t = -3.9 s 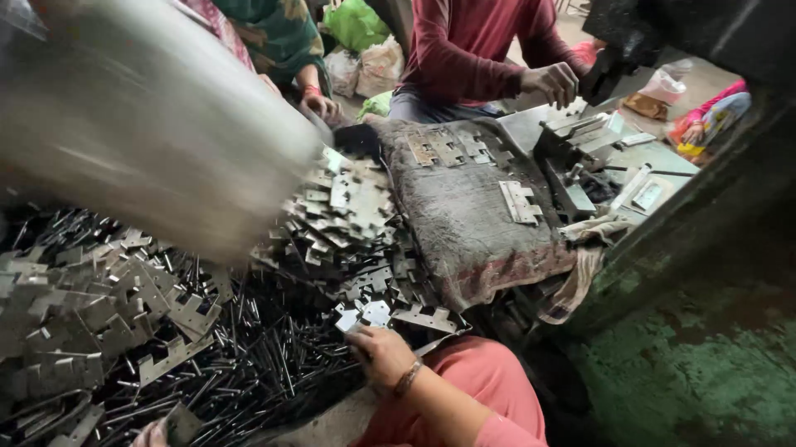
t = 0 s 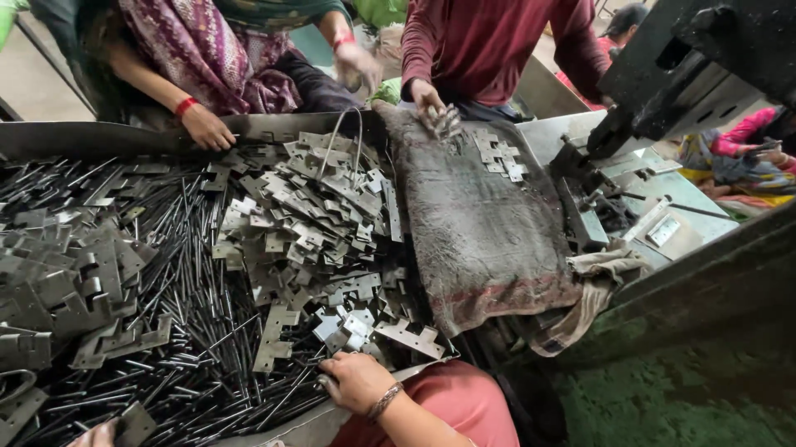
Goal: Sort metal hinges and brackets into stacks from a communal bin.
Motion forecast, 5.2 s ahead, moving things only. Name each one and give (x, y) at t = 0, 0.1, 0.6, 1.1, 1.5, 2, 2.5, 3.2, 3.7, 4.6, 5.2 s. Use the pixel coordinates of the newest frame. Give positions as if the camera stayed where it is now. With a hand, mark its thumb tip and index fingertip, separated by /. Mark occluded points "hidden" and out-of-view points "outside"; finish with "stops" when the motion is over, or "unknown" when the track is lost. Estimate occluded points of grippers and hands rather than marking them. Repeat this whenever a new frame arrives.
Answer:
steel hinge leaf: (133, 425) (133, 428) (131, 402) (197, 387) (295, 411) (432, 252) (454, 233) (454, 233) (454, 233) hidden hidden
steel hinge leaf: hidden hidden (396, 330) (356, 347) (312, 398) hidden hidden hidden hidden hidden hidden
steel hinge leaf: hidden hidden hidden hidden hidden hidden (172, 339) (96, 329) (156, 328) hidden hidden
steel hinge leaf: hidden hidden hidden hidden hidden hidden (267, 315) (273, 335) (338, 325) (451, 210) (442, 236)
left hand: (103, 444)/(80, 420) (122, 433)/(99, 411) (151, 391)/(137, 390) (211, 370)/(214, 358) (284, 362)/(305, 351) (207, 337)/(169, 311) (190, 363)/(191, 346) (115, 354)/(103, 320) (163, 346)/(157, 329) (157, 305)/(112, 289) (139, 311)/(114, 299)
right hand: (321, 382)/(321, 368) (323, 385)/(323, 371) (395, 346)/(398, 316) (367, 356)/(352, 341) (315, 404)/(274, 397) (442, 271)/(438, 244) (337, 313)/(303, 312) (332, 300)/(324, 288) (379, 279)/(366, 283) (466, 234)/(474, 214) (302, 298)/(260, 293)

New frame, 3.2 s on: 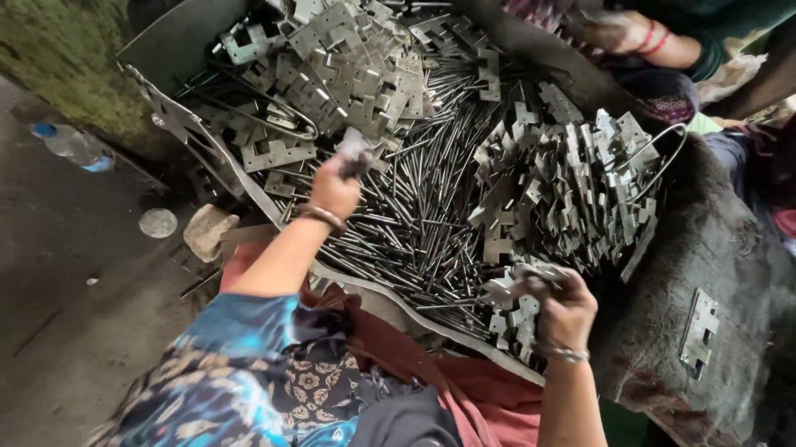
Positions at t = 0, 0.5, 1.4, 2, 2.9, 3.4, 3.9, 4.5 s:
steel hinge leaf: (357, 151) (375, 181) hidden hidden hidden hidden hidden hidden
steel hinge leaf: (520, 286) (550, 317) (707, 309) (703, 331) hidden hidden hidden hidden
steel hinge leaf: hidden hidden hidden (487, 208) (496, 232) (494, 310) (500, 309) (469, 267)
steel hinge leaf: hidden hidden hidden hidden (393, 196) (443, 242) (425, 283) hidden
left hand: (351, 179)/(366, 149) (369, 197)/(375, 182) (385, 164)/(369, 126) (363, 155)/(356, 132) (409, 200)/(394, 180) (413, 248)/(423, 240) (428, 261)/(454, 269) (443, 239)/(428, 226)
right hand: (528, 283)/(535, 270) (573, 300)/(555, 292) (666, 329)/(689, 319) (496, 256)/(471, 224) (508, 251)/(519, 244) (504, 331)/(508, 305) (520, 321)/(510, 299) (486, 290)/(493, 253)

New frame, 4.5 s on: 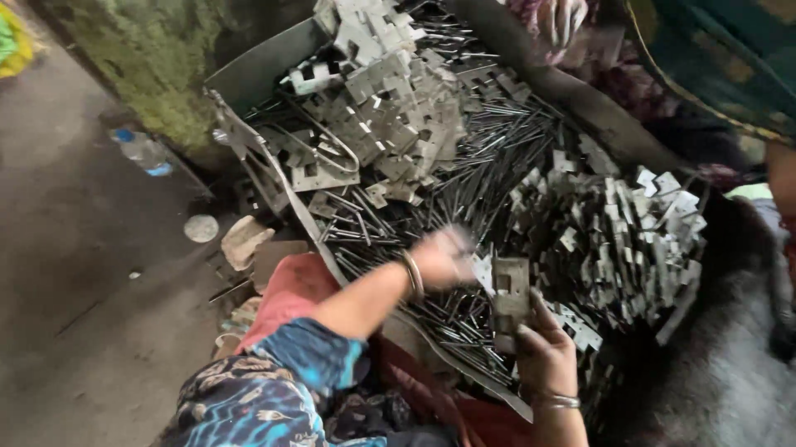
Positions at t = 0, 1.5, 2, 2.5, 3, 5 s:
steel hinge leaf: (511, 302) (756, 421) (756, 421) hidden hidden hidden
steel hinge leaf: hidden (451, 259) (483, 298) (483, 294) (699, 373) hidden
steel hinge leaf: hidden (492, 256) (552, 329) (544, 316) hidden hidden
left hand: (481, 271)/(467, 257) (424, 281)/(441, 242) (469, 291)/(480, 284) (514, 305)/(514, 295) (457, 290)/(447, 258) (505, 307)/(515, 305)
right hand: (521, 328)/(530, 292) (496, 266)/(503, 259) (549, 342)/(550, 321) (540, 336)/(561, 300) (698, 395)/(700, 377) (495, 334)/(501, 315)

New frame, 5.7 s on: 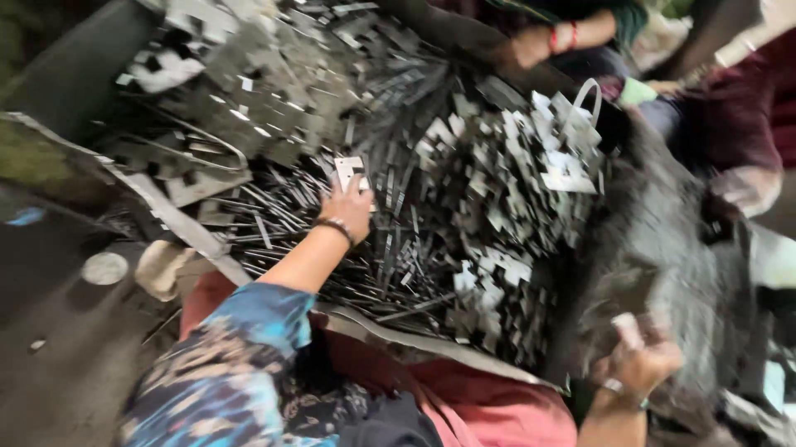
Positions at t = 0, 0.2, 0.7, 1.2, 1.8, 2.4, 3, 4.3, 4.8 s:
steel hinge: (632, 310) (700, 299) (646, 291) (646, 291) hidden hidden hidden hidden hidden
steel hinge leaf: (352, 176) (382, 219) (330, 206) (379, 250) (355, 244) (430, 298) (514, 294) (687, 340) hidden
steel hinge leaf: hidden hidden hidden hidden hidden hidden (241, 207) (355, 238) (396, 257)
left hand: (360, 218)/(365, 194) (375, 242)/(384, 222) (337, 234)/(337, 190) (386, 252)/(399, 240) (367, 259)/(374, 238) (428, 268)/(441, 273) (347, 173)/(338, 151) (363, 213)/(376, 198) (374, 255)/(390, 249)
right hand: (633, 330)/(651, 325) (677, 304)/(691, 284) (471, 310)/(462, 278) (488, 303)/(483, 290) (514, 326)/(520, 301) (431, 324)/(428, 300) (520, 315)/(517, 288) (535, 318)/(535, 321) (510, 353)/(505, 347)

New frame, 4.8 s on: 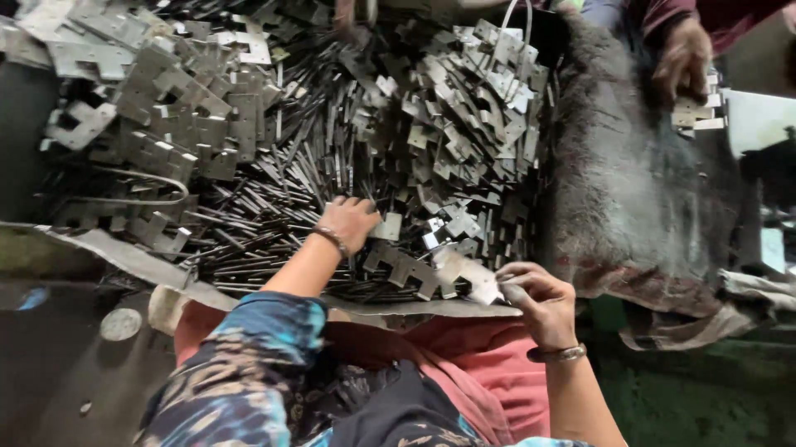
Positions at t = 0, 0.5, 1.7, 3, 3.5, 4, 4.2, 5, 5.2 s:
U-shaped metal wire hook: (131, 189) (131, 189) (131, 189) (131, 189) (131, 189) (130, 172) (168, 191) (247, 212) (248, 214)
steel hinge leaf: (383, 226) (384, 227) (647, 216) hidden hidden hidden hidden hidden hidden
steel hinge leaf: (466, 276) (495, 243) hidden hidden hidden hidden hidden hidden hidden
steel hinge leaf: hidden hidden (351, 192) (465, 217) hidden hidden hidden hidden hidden
left hand: (360, 229)/(375, 220) (390, 205)/(398, 190) (380, 197)/(382, 166) (441, 236)/(423, 201) (211, 212)/(160, 186) (204, 169)/(190, 168) (203, 196)/(201, 193) (305, 259)/(260, 189) (293, 234)/(239, 173)
right hand: (507, 292)/(502, 287) (497, 273)/(500, 241) (467, 229)/(486, 218) (495, 246)/(490, 223) unknown

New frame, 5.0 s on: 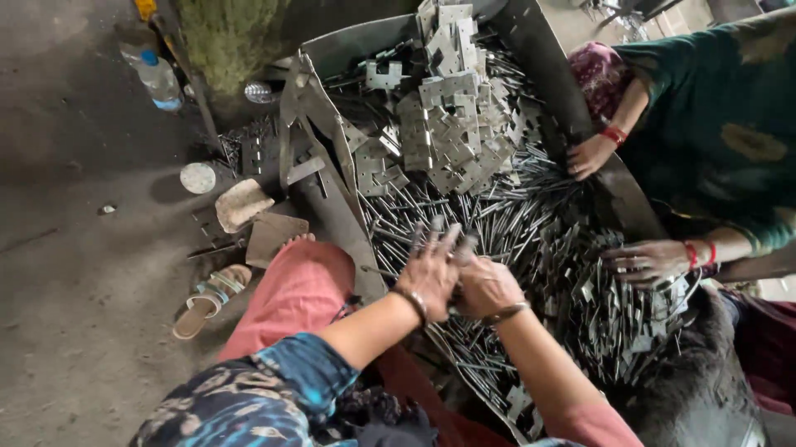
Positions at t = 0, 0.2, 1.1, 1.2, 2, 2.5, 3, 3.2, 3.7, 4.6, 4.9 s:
U-shaped metal wire hook: (458, 248) (447, 246) (457, 253) (409, 236) (502, 255) (558, 280) (461, 237) (440, 243) (517, 280) (512, 305) (583, 254)
left hand: (442, 306)/(466, 237) (441, 278)/(456, 212) (453, 261)/(463, 223) (436, 275)/(445, 230) (551, 326)/(591, 271) (609, 352)/(622, 350) (479, 286)/(494, 270) (480, 298)/(487, 284) (485, 323)/(516, 286) (418, 253)/(412, 216) (421, 261)/(420, 225)
right hand: (458, 302)/(459, 258) (455, 288)/(460, 261) (453, 283)/(457, 256) (448, 285)/(451, 268) (553, 327)/(573, 302) (579, 380)/(591, 376) (488, 299)/(495, 281) (485, 310)/(489, 299) (544, 356)/(538, 313) (557, 371)/(560, 328) (570, 314)/(580, 298)

